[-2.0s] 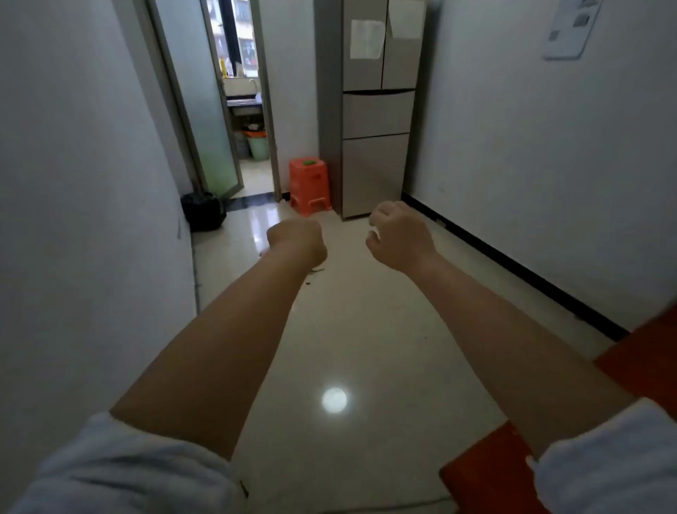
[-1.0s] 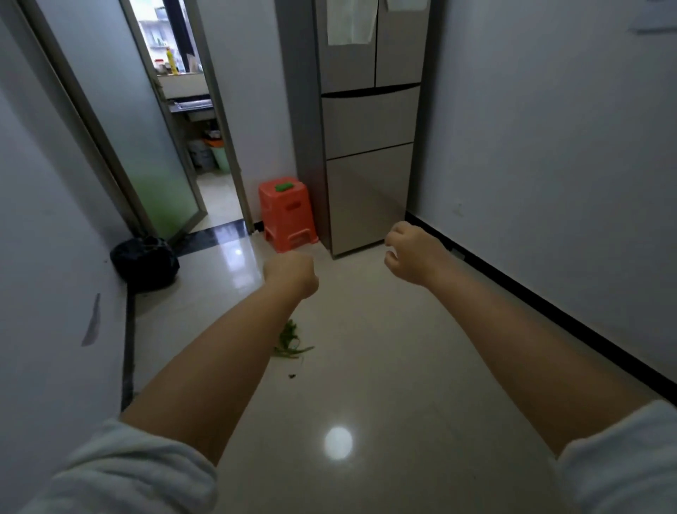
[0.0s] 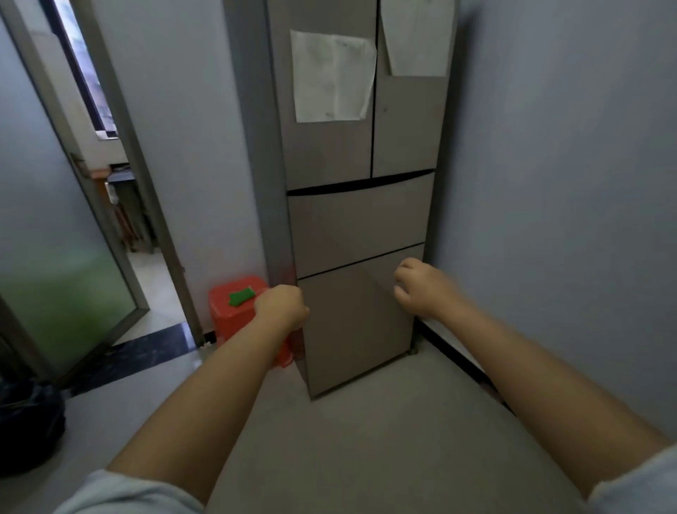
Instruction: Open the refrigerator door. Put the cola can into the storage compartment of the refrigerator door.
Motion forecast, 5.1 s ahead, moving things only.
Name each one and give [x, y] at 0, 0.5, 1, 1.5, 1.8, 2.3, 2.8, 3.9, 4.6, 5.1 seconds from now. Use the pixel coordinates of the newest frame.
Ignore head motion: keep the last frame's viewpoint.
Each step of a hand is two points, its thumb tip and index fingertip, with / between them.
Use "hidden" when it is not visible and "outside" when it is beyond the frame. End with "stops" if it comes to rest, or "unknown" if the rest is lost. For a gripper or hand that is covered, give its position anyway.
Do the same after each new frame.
left upper refrigerator door: [326, 93] [326, 93] [326, 93] [359, 123] [376, 121] [384, 123] [370, 108] hidden hidden hidden
right upper refrigerator door: [411, 87] [411, 87] [411, 87] [432, 114] [444, 110] [472, 119] [504, 114] hidden hidden hidden
left hand: [301, 305]/[292, 304] [346, 213]/[336, 214] [359, 177]/[360, 187] [362, 168]/[358, 172] [365, 174]/[368, 175] [359, 192]/[357, 196] [412, 232]/[396, 226] outside outside outside
right hand: [396, 281]/[399, 279] [397, 198]/[398, 200] [384, 162]/[384, 177] [382, 160]/[378, 168] [388, 162]/[385, 171] [432, 170]/[423, 179] [455, 212]/[449, 216] [178, 472]/[166, 466] outside outside

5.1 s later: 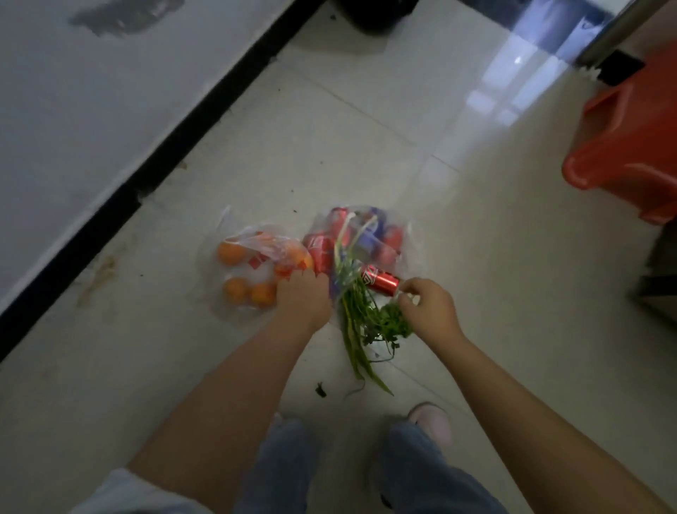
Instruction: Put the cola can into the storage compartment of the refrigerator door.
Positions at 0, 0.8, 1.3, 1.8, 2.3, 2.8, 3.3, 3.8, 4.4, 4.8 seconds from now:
red cola can: [381, 280] [381, 280] [374, 279] [390, 282] [374, 269] [334, 268] [337, 264] [343, 267] [518, 270] hidden
red cola can: [389, 246] [389, 246] [389, 246] [389, 246] [389, 246] [391, 246] [387, 283] [399, 287] [643, 321] hidden
left hand: [323, 291]/[318, 280] [329, 247]/[329, 235] [345, 264]/[351, 250] [341, 276]/[349, 252] [368, 276]/[368, 250] [333, 277]/[329, 248] [339, 269]/[332, 240] [345, 277]/[339, 247] [534, 302]/[515, 226] unknown
right hand: [401, 295]/[398, 293] [381, 230]/[380, 234] [383, 286]/[387, 276] [390, 290]/[402, 281] [384, 288]/[380, 264] [366, 248]/[388, 246] [380, 300]/[392, 261] [391, 290]/[398, 270] [645, 335]/[672, 277] unknown

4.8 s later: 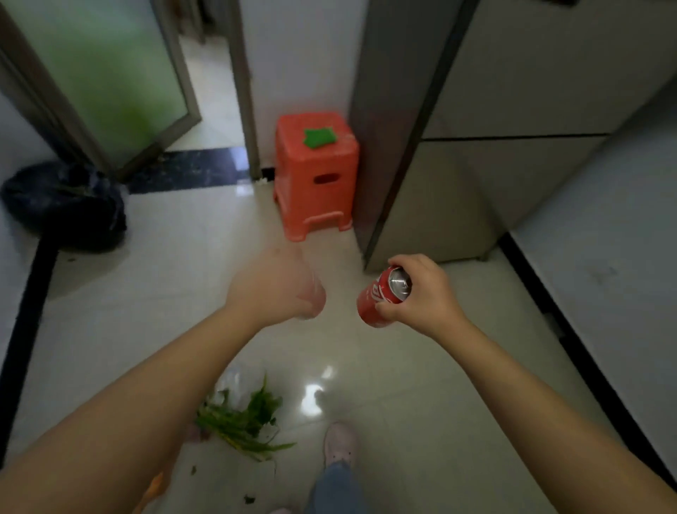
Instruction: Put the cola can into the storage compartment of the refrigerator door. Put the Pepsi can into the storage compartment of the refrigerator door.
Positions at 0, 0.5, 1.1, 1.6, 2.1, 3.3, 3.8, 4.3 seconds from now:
red cola can: [307, 294] outside outside outside outside outside outside hidden
red cola can: [383, 298] outside outside outside outside outside outside hidden
left hand: [315, 307]/[302, 254] [670, 179]/[663, 116] outside outside outside outside outside outside
right hand: [375, 307]/[385, 263] outside outside outside outside outside outside outside

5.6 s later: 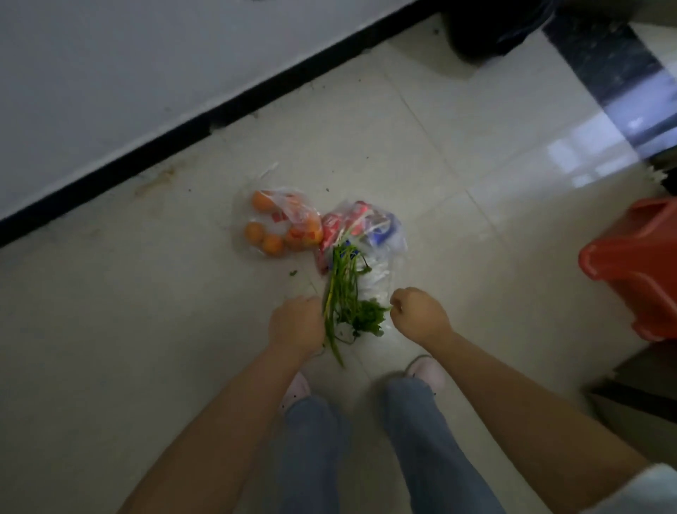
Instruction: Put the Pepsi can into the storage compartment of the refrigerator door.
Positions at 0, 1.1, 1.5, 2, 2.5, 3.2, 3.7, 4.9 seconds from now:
blue Pepsi can: [382, 230] [382, 230] [382, 230] [382, 230] [382, 230] [382, 242] [387, 236] [377, 274]
bunch of green onions and leafy herbs: [349, 300] [350, 302] [349, 305] [370, 317] [387, 319] stops
left hand: [316, 310]/[315, 305] [323, 258]/[322, 259] [310, 259]/[310, 261] [325, 263]/[326, 266] [334, 251]/[336, 257] [342, 266]/[340, 251] [341, 258]/[338, 254] [353, 254]/[356, 242]
right hand: [399, 307]/[397, 305] [364, 284]/[340, 265] [350, 267]/[347, 267] [382, 289]/[375, 290] [394, 307]/[380, 296] [385, 250]/[387, 244] [377, 253]/[368, 237] [375, 283]/[382, 264]

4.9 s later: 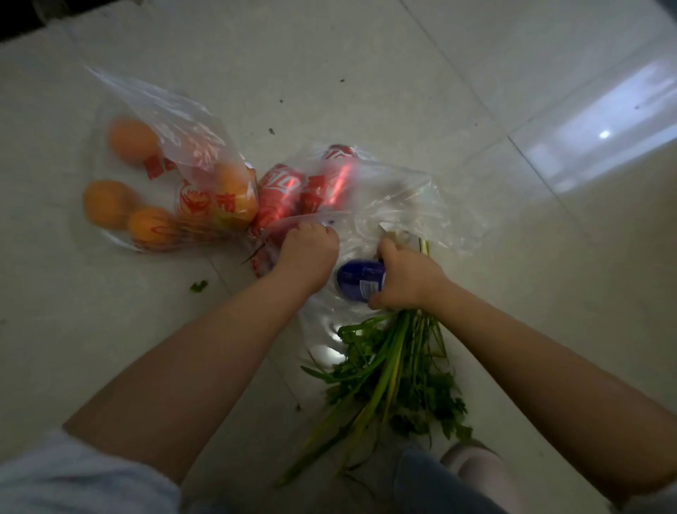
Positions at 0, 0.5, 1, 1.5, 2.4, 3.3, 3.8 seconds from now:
blue Pepsi can: [307, 246] [281, 266] [283, 271] [134, 323] [221, 311] hidden hidden
blue Pepsi can: [368, 282] [372, 298] [384, 304] [327, 278] [322, 287] hidden hidden
left hand: [319, 241]/[324, 218] [320, 268]/[336, 242] [294, 296]/[274, 242] [211, 326]/[253, 267] [252, 318]/[250, 262] unknown
right hand: [366, 301]/[378, 260] [374, 328]/[384, 274] [385, 345]/[378, 288] [328, 305]/[317, 258] [318, 310]/[314, 253] unknown

